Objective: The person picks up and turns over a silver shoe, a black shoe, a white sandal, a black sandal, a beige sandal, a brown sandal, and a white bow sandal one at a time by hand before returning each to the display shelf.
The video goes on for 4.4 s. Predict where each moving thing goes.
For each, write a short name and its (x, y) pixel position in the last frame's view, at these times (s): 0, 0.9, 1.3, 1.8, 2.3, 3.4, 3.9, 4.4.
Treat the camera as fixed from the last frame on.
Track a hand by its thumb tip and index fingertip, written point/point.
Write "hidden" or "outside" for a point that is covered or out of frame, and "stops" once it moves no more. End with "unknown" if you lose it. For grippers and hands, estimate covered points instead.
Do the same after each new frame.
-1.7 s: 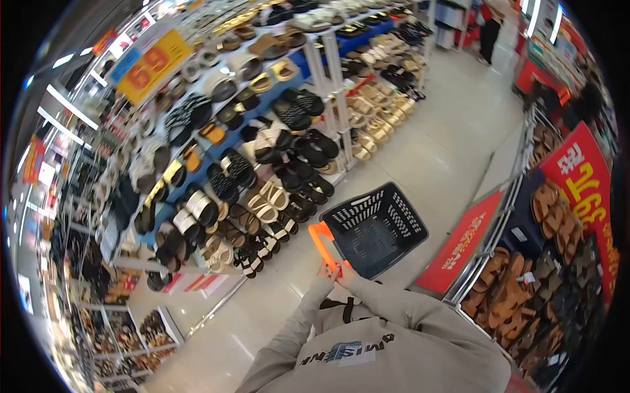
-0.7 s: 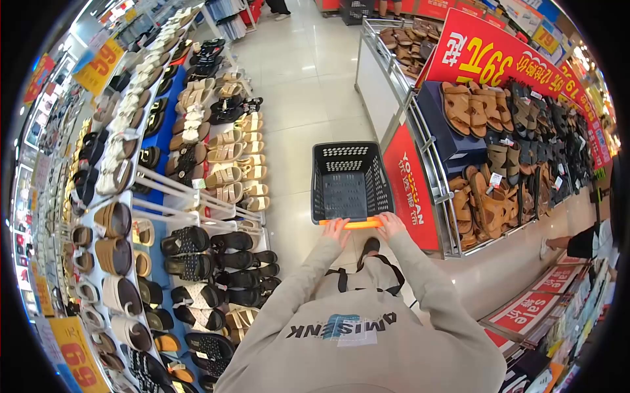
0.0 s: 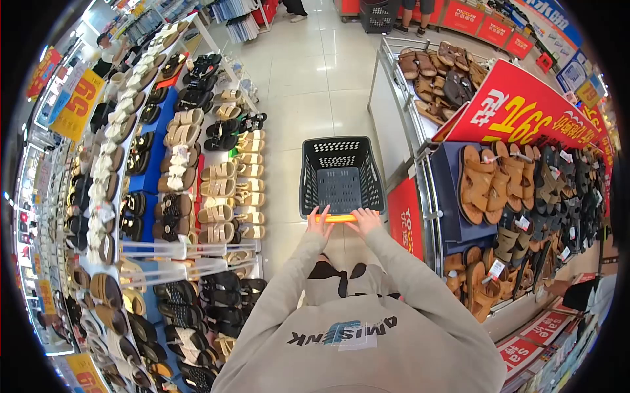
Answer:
black shopping basket with orange handle: (341, 179) (352, 141) (351, 140) (351, 132) (348, 142) stops
left hand: (335, 225)/(329, 206) (341, 150)/(337, 131) (343, 141)/(333, 122) (334, 202)/(320, 198) (318, 318)/(298, 321) outside outside outside
right hand: (349, 223)/(356, 213) (355, 148)/(362, 142) (361, 151)/(360, 134) (330, 158)/(322, 142) (315, 309)/(299, 301) outside outside outside

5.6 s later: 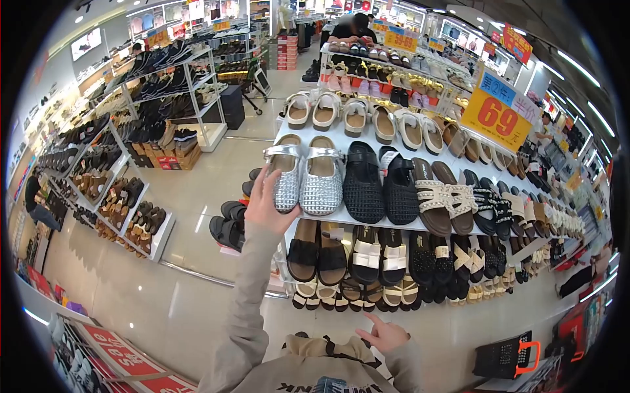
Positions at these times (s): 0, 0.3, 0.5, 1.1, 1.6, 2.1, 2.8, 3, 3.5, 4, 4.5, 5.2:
silver woven shoe: (285, 174) (272, 186) (257, 230) (296, 313) (302, 315) (300, 324) (295, 343) (307, 357) (322, 388) (309, 391) (300, 382) (361, 307)
left hand: (298, 206)/(280, 171) (278, 223)/(259, 190) (267, 276)/(240, 243) (300, 359)/(272, 341) (300, 355)/(268, 314) (289, 356)/(273, 322) (255, 348)/(249, 310) (262, 332)/(275, 316) (295, 370)/(314, 357) (283, 375)/(302, 361) (264, 352)/(292, 336) (321, 229)/(315, 196)
right hand: (360, 334)/(370, 316) (345, 332)/(355, 312) (330, 334)/(337, 312) (313, 297)/(301, 282) (312, 305)/(308, 295) (324, 305)/(322, 318) (338, 361)/(335, 350) (333, 390)/(333, 378) outside outside outside (359, 360)/(351, 352)

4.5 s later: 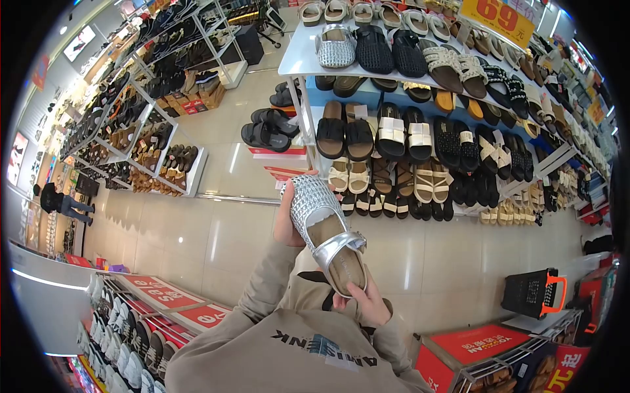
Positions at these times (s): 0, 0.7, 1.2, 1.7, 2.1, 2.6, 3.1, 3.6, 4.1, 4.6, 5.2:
silver woven shoe: (328, 236) (385, 151) (373, 121) (360, 101) (333, 84) (338, 52) stops
silver woven shoe with price tag: (336, 46) (336, 46) (329, 41) (329, 40) (272, 50) (271, 90) (314, 100) (316, 113) (278, 135) (256, 141) (283, 139)
left hand: (288, 183)/(318, 172) (334, 61)/(326, 36) (326, 55)/(321, 31) (332, 53)/(320, 29) (278, 61)/(263, 48) (285, 105)/(263, 97) (311, 125)/(291, 100) (276, 108)/(255, 94) (230, 96)/(249, 83) (214, 102)/(247, 89) (214, 139)/(250, 120)
right hand: (351, 282)/(345, 271) (387, 198)/(378, 194) (375, 158)/(364, 160) (363, 125)/(359, 130) (356, 97)/(347, 100) (349, 57)/(327, 64) (371, 66)/(338, 82) (371, 113)/(351, 113) (295, 161)/(302, 148) (257, 181)/(271, 143) (309, 123)/(311, 91)

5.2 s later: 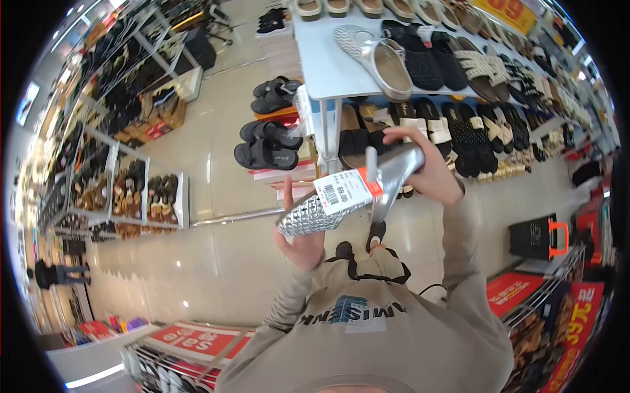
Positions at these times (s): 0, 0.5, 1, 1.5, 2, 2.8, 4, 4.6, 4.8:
silver woven shoe with price tag: (351, 192) (356, 192) (340, 205) (370, 241) (438, 256) (378, 194) (333, 58) stops
left hand: (275, 225)/(300, 176) (325, 276)/(292, 230) (280, 266)/(270, 219) (373, 254)/(386, 214) (464, 247)/(469, 220) (324, 195)/(320, 160) (361, 98)/(329, 50) (363, 79)/(341, 40) (410, 88)/(410, 66)
right hand: (394, 176)/(391, 134) (366, 167)/(352, 115) (373, 182)/(371, 154) (390, 240)/(390, 236) (441, 259)/(435, 257) (423, 250)/(406, 238) (399, 91)/(378, 110) (405, 119)/(396, 123) (428, 137)/(418, 143)

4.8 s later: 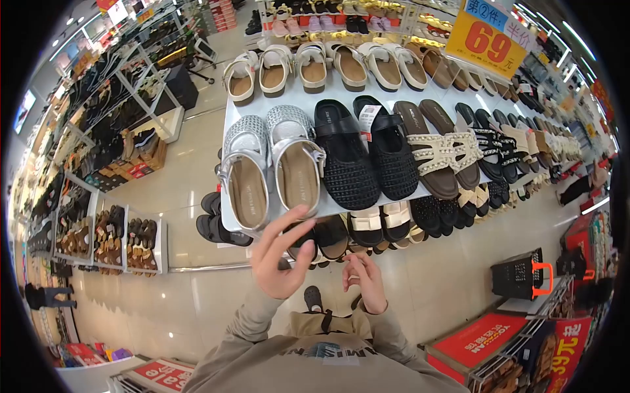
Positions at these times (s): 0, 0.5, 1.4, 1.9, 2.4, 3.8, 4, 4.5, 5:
black woven shoe: (345, 154) (345, 154) (405, 173) (424, 263) (354, 318) (424, 259) (431, 259) (429, 247) (441, 250)
left hand: (310, 241)/(307, 218) (390, 204)/(383, 168) (440, 233)/(435, 208) (422, 322)/(430, 311) (326, 366)/(299, 329) (410, 261)/(410, 246) (411, 239)/(418, 233) (439, 192)/(428, 168) (425, 186)/(409, 156)
right hand: (356, 258)/(346, 261) (434, 254)/(424, 259) (446, 262)/(434, 265) (482, 236)/(452, 226) (418, 296)/(396, 279) (466, 227)/(448, 244) (480, 240)/(461, 240) (482, 257)/(458, 256) (465, 298)/(453, 275)

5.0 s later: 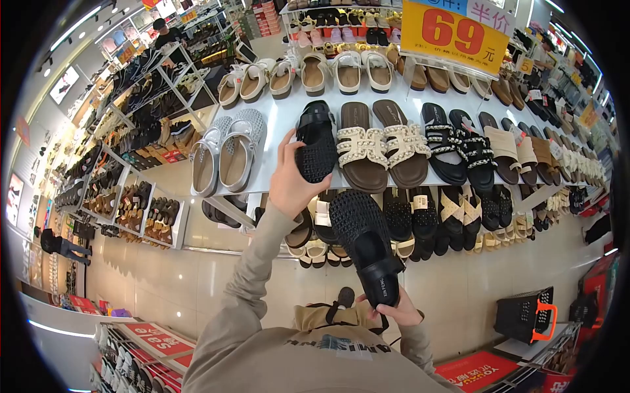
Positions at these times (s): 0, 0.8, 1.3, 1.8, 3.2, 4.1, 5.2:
black woven shoe: (366, 249) (312, 150) (308, 148) stops
black woven shoe with price tag: (315, 141) (234, 227) (276, 253) (311, 271) (310, 258) (279, 218) (249, 140)
left hand: (330, 174)/(305, 143) (261, 291)/(218, 265) (276, 314)/(257, 297) (250, 275)/(249, 235) (280, 225)/(284, 213) (228, 174)/(237, 151) (258, 197)/(251, 159)
right hand: (378, 307)/(374, 278) (301, 185)/(299, 180) (360, 206)/(319, 205) (377, 271)/(370, 252) (374, 277)/(348, 279) (302, 280)/(296, 260) (320, 192)/(298, 204)

